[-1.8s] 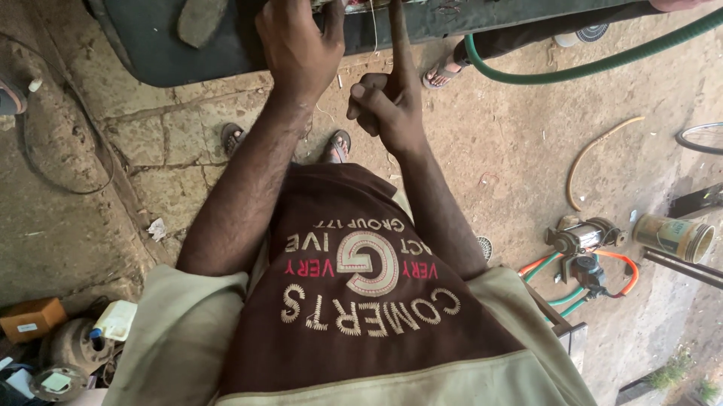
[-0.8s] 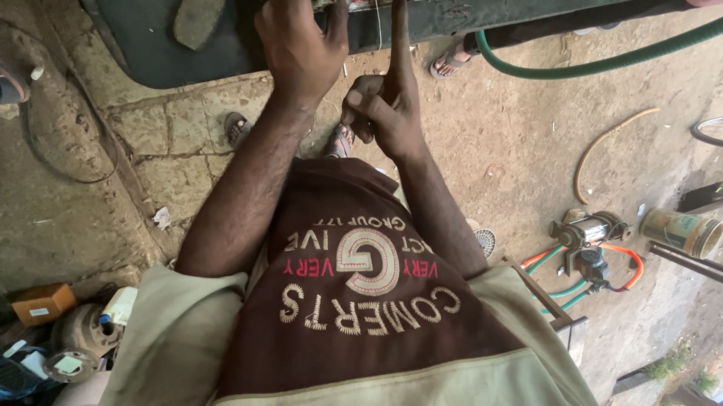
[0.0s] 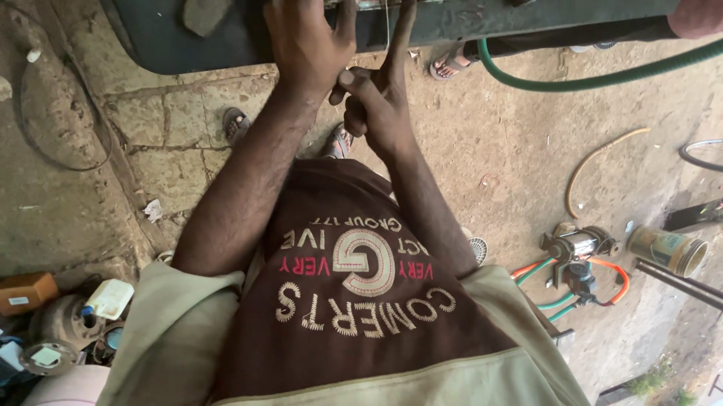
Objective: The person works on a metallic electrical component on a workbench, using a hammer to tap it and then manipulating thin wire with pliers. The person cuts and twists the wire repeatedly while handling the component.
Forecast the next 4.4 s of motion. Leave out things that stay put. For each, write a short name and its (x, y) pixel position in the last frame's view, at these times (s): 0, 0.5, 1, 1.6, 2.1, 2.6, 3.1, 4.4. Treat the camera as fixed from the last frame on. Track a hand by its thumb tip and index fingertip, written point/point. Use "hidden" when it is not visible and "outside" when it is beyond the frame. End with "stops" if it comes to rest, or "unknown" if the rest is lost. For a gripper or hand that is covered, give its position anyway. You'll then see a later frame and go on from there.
finned metal motor stator: (373, 3) (377, 15) (381, 27) (385, 56) hidden hidden hidden (399, 15)
long white binding thread: (387, 23) (391, 34) (394, 44) (390, 68) (395, 95) (426, 94) (461, 93) hidden
right hand: (352, 79)/(414, 13) (384, 25)/(395, 25) (406, 66)/(391, 58) (406, 97)/(396, 93) (403, 104)/(393, 99) (447, 135)/(423, 155) (447, 94)/(457, 57) (426, 48)/(456, 25)

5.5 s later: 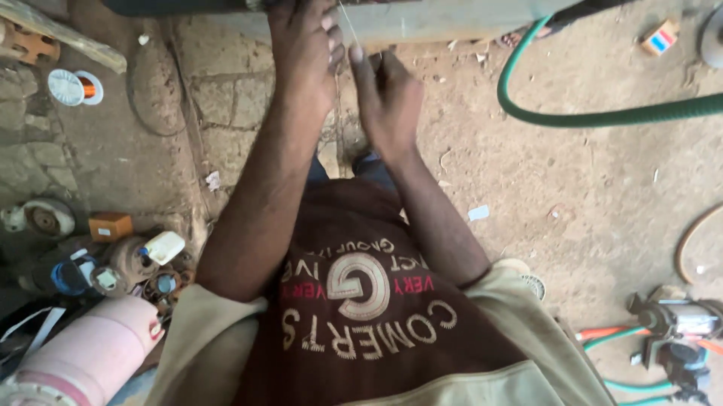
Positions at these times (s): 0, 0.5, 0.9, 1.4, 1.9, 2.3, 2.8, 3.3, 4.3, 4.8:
finned metal motor stator: hidden hidden hidden outside outside outside (297, 9) hidden hidden outside
long white binding thread: (349, 25) (348, 47) (384, 69) (432, 97) (382, 13) (371, 14) (385, 21) (396, 34) (392, 9) outside
right hand: (361, 44)/(369, 74) (359, 59)/(359, 97) (397, 41)/(387, 66) (425, 110)/(403, 108) (402, 30)/(412, 47) (385, 38)/(392, 49) (394, 51)/(398, 61) (427, 70)/(418, 93) (489, 7)/outside (435, 19)/(442, 6)

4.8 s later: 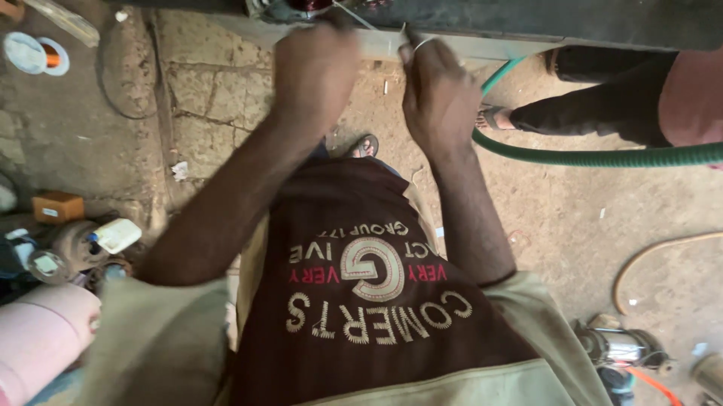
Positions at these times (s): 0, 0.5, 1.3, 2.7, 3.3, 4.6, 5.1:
large metal scissors: hidden hidden outside (552, 54) (434, 125) (410, 80) (406, 81)
long white binding thread: (361, 20) hidden hidden hidden (308, 16) (310, 20) (311, 24)
right hand: (401, 50)/(409, 38) (369, 54)/(384, 91) outside (461, 129)/(478, 122) (455, 162)/(458, 175) (424, 121)/(441, 133) (418, 120)/(437, 137)

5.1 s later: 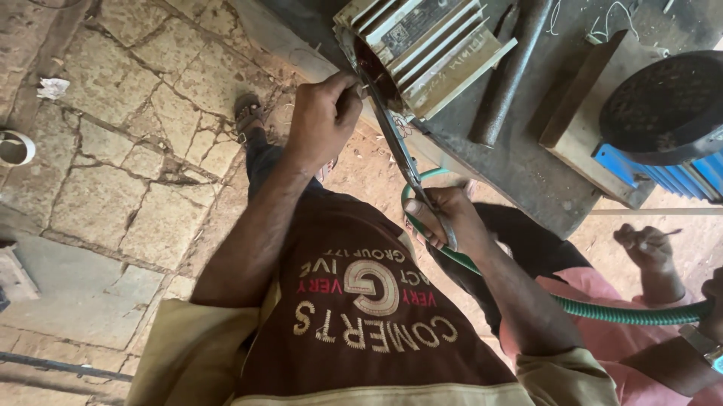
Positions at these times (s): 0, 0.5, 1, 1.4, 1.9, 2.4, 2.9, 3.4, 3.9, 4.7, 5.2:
large metal scissors: (409, 169) (399, 179) (497, 186) (533, 139) (539, 117) stops
long white binding thread: (364, 87) (347, 102) (333, 114) (344, 122) (381, 198) (351, 181) (504, 244) (503, 257) (588, 235) outside outside
left hand: (358, 93)/(362, 91) (340, 102)/(345, 101) (290, 141)/(294, 145) (338, 159)/(342, 164) (357, 169)/(370, 175) (178, 107)/(191, 107) (227, 130)/(211, 110) (469, 267)/(476, 258) (471, 234)/(470, 232) outside/(716, 146) (715, 142)/outside
right hand: (410, 205)/(413, 223) (404, 218)/(417, 229) (465, 222)/(465, 221) (525, 181)/(537, 166) (360, 214)/(352, 186) (431, 204)/(430, 203) (535, 267)/(529, 252) (501, 252)/(499, 234) (688, 237)/(671, 234) outside outside

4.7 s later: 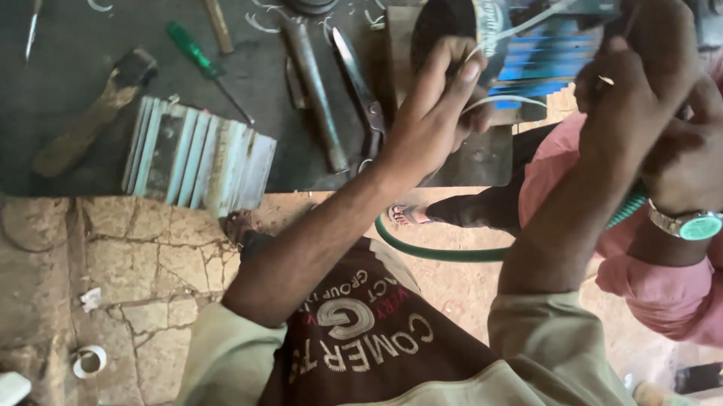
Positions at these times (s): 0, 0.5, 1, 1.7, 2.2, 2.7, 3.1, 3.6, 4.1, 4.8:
finned metal motor stator: (198, 156) (198, 156) (198, 156) (198, 156) (133, 52) outside outside (200, 102) (183, 135) (161, 115)
long white binding thread: (514, 39) (521, 29) (498, 64) (437, 121) stops
left hand: (472, 66)/(482, 70) (502, 55)/(504, 28) (475, 129)/(475, 87) (60, 162)/(93, 154) (98, 95)/(62, 2) unknown
right hand: (612, 47)/(635, 5) (597, 42)/(586, 34) (546, 121)/(587, 85) (280, 191)/(284, 151) (208, 191)/(239, 4) unknown

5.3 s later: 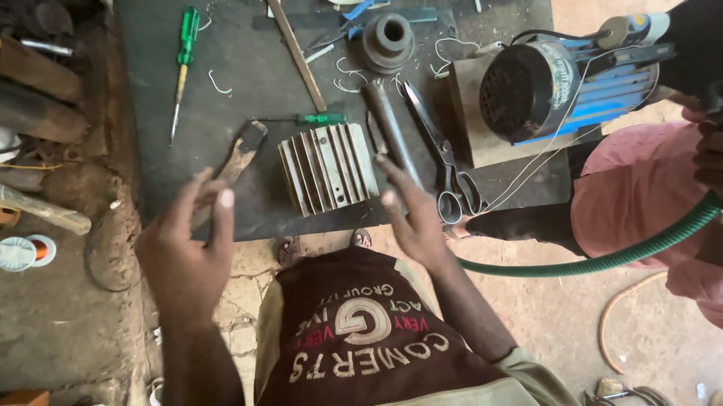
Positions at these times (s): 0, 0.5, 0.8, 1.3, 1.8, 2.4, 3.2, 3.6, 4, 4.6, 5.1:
short looped white wire: (455, 45) (452, 45) (440, 26) (315, 243) (317, 324) outside outside outside (57, 298) (223, 384) outside
left hand: (227, 196)/(213, 175) (243, 258)/(225, 234) (202, 265)/(188, 243) (285, 231)/(294, 189) (256, 271)/(272, 261) outside/(215, 404) outside (30, 218)/(31, 205) (87, 255)/(101, 230) (199, 320)/(219, 289) (208, 352)/(222, 326)
right hand: (385, 193)/(387, 158) (424, 74)/(425, 67) (444, 49)/(445, 45) (396, 242)/(389, 245) (434, 296)/(383, 287) (413, 382)/(351, 349) (178, 310)/(147, 250) (226, 258)/(140, 225) (255, 319)/(168, 292) (340, 379)/(255, 365) (351, 377)/(270, 384)

